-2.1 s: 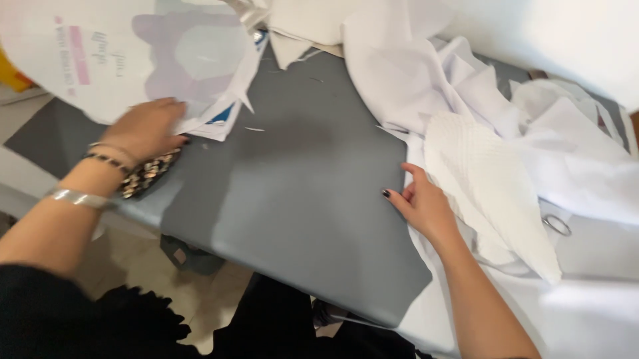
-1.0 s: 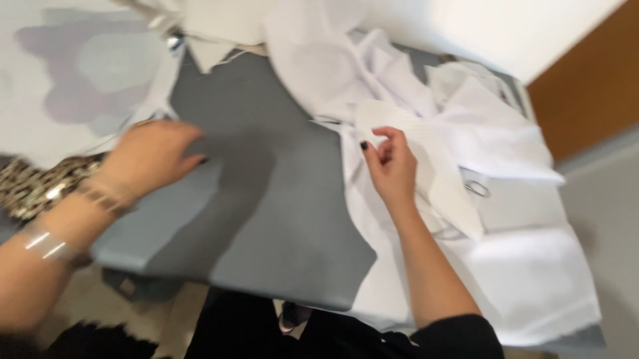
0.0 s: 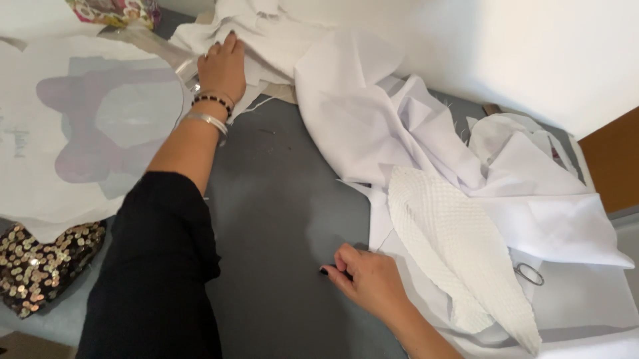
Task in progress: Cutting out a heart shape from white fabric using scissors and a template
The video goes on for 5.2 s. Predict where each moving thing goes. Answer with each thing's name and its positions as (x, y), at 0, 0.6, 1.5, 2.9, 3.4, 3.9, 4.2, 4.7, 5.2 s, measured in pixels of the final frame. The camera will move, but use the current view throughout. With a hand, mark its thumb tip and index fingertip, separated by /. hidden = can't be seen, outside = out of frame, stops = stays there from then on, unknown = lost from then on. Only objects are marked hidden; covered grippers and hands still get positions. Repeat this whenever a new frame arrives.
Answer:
white waffle-textured fabric heart: (457, 249) (457, 249) (460, 260) (333, 299) (337, 127) outside (71, 120) (125, 144) (125, 144)
left hand: (232, 68)/(241, 43) (258, 91)/(257, 96) (474, 210)/(471, 202) (209, 277)/(226, 230) (79, 143)/(118, 124) outside (28, 223)/(36, 219) (36, 242)/(37, 228) (296, 268)/(299, 254)
right hand: (327, 268)/(345, 269) (326, 266)/(346, 269) (335, 265)/(350, 278) (473, 312)/(529, 307) (489, 52)/(484, 33) outside (178, 128)/(166, 125) (292, 244)/(280, 229) (540, 254)/(540, 249)

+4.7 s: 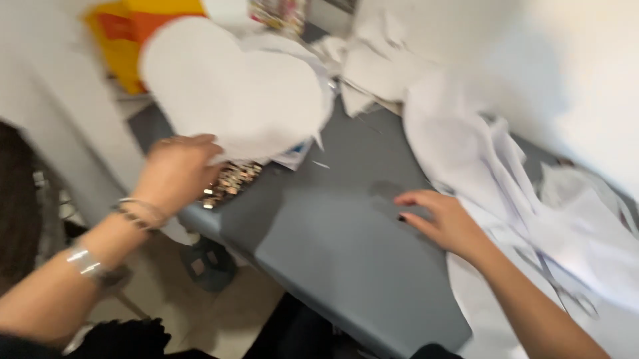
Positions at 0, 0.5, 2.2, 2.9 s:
large smooth white fabric: (509, 209) (509, 209) (558, 272) (514, 278)
metal scissors: (554, 279) (554, 279) outside hidden
left hand: (220, 165)/(221, 156) (406, 232)/(409, 223) (320, 280)/(326, 297) (341, 231)/(331, 198)
right hand: (405, 214)/(397, 201) (609, 284)/(610, 279) outside outside

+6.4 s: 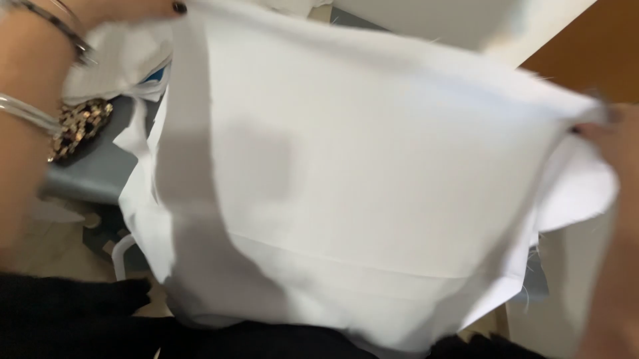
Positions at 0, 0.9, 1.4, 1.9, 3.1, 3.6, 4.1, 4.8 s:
large smooth white fabric: (359, 175) (339, 172) (337, 159) (331, 213) (331, 213) (331, 213) (336, 190) (327, 206)
metal scissors: (602, 108) (499, 103) (454, 102) (509, 60) (397, 173) (377, 185) (386, 193) (389, 196)
half-heart template with pink lettering: (472, 116) (472, 116) (486, 102) (510, 9) (321, 149) (303, 182) (315, 179) (321, 175)
left hand: (181, 20)/(151, 20) (240, 60)/(244, 44) (246, 105)/(249, 82) (241, 107)/(244, 89) (283, 139)/(272, 116) (178, 120)/(179, 115) (155, 190)/(141, 199) (101, 226)/(109, 234)
right hand: (559, 132)/(579, 125) (400, 125)/(396, 117) (441, 113)/(452, 116) (495, 53)/(497, 48) (370, 151)/(369, 161) (348, 170)/(356, 172) (361, 175)/(365, 172) (365, 179)/(361, 170)

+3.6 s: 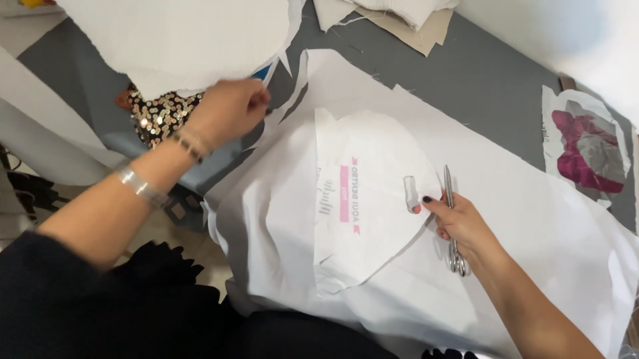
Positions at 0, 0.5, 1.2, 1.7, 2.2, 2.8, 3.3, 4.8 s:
large smooth white fabric: (399, 239) (409, 223) (394, 235) (393, 220) stops
metal scissors: (452, 224) (462, 236) (463, 240) (464, 238) (474, 221) (416, 188) (416, 206) (432, 198)
half-heart template with pink lettering: (369, 197) (386, 197) (389, 194) (386, 195) (390, 194) (380, 123) (374, 140) (376, 136)
left hand: (266, 114)/(267, 108) (233, 180)/(219, 185) (180, 201)/(184, 209) (155, 158)/(163, 138) (332, 179)/(341, 153) (307, 90)/(301, 92) (305, 115)/(304, 89) (303, 109)/(297, 86)
right hand: (423, 199)/(431, 203) (438, 210)/(442, 207) (440, 214)/(437, 202) (440, 216)/(435, 212) (450, 192)/(463, 185) (391, 184)/(378, 183) (399, 195)/(388, 187) (417, 192)/(412, 184)

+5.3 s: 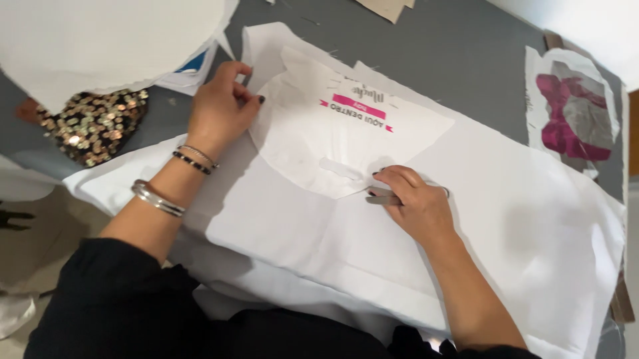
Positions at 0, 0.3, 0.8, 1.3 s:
left hand: (256, 101)/(249, 74) (257, 106)/(250, 76) (253, 84)/(261, 59) (369, 147)/(378, 110)
right hand: (382, 190)/(378, 179) (388, 193)/(380, 181) (391, 192)/(381, 182) (397, 194)/(377, 181)

